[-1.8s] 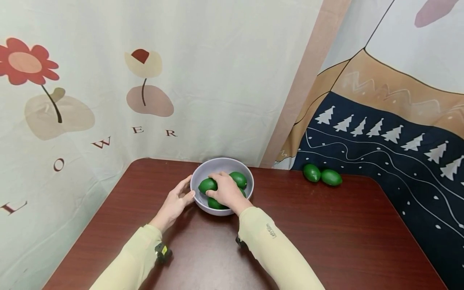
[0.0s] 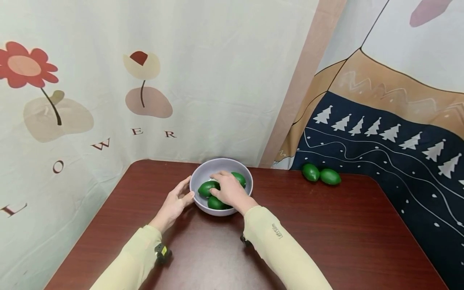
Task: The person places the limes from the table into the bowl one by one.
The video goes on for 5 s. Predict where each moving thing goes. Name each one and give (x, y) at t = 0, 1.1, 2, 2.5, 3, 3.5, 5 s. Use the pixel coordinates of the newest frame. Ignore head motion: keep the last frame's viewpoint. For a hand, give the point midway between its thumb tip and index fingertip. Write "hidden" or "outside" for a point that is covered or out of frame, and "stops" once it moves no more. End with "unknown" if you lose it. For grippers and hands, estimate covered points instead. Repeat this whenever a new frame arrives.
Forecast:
right hand: (203, 183) (218, 176) (235, 171) (247, 168) (271, 171) (282, 171) (305, 170)

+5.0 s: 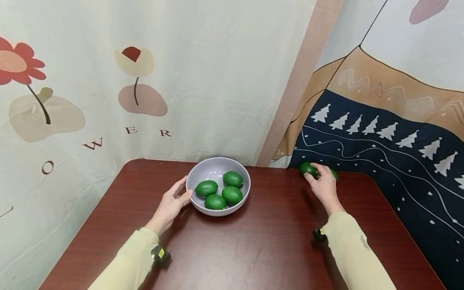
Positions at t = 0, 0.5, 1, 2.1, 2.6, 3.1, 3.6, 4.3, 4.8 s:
green lime: (309, 171) (309, 171) (308, 170) (307, 171) (304, 174) (304, 175) (303, 174) (298, 170) (291, 166)
right hand: (303, 169) (305, 169) (304, 169) (300, 171) (298, 174) (299, 175) (298, 173) (293, 169) (286, 165)

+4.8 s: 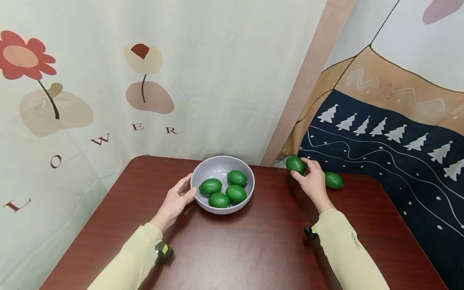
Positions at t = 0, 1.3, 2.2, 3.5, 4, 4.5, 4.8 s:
green lime: (296, 166) (289, 165) (281, 164) (268, 158) (261, 159) (253, 160) (248, 161)
right hand: (291, 165) (284, 164) (276, 162) (262, 158) (255, 158) (246, 159) (243, 160)

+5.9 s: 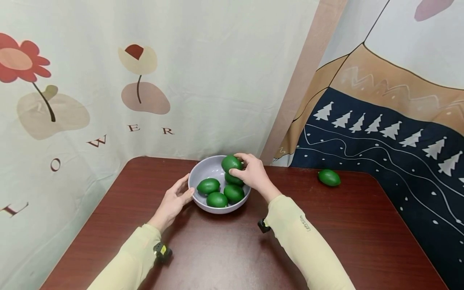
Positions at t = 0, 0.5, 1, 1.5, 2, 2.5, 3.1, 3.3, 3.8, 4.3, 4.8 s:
green lime: (232, 165) (227, 168) (224, 170) (222, 172) (220, 172) (217, 171) stops
right hand: (226, 163) (221, 165) (217, 168) (214, 169) (211, 168) (209, 168) (207, 169) (207, 171) (209, 169) (211, 166) (218, 164)

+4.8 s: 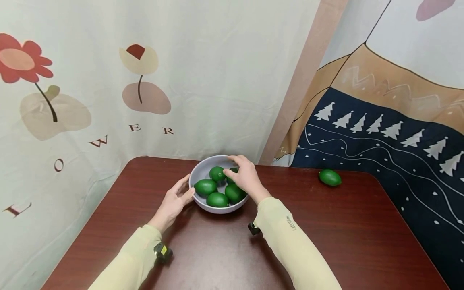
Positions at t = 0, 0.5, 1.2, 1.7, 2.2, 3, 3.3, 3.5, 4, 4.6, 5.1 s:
right hand: (219, 164) (229, 162) (247, 161) (257, 161) (268, 162) (288, 162) (295, 162) (299, 162) (312, 163) (324, 165) (328, 170)

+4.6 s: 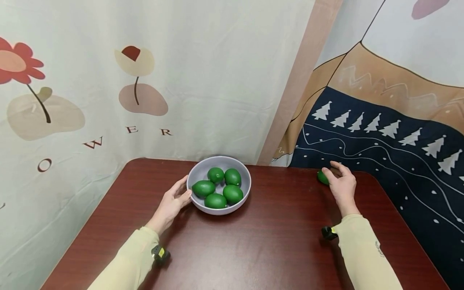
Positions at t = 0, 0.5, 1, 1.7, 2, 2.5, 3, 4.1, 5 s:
green lime: (327, 177) (327, 177) (328, 177) (329, 177) (328, 177) (327, 177) (326, 178) (309, 168) (293, 164)
right hand: (322, 165) (326, 170) (326, 173) (325, 175) (324, 176) (324, 178) (322, 177) (306, 168) (289, 164)

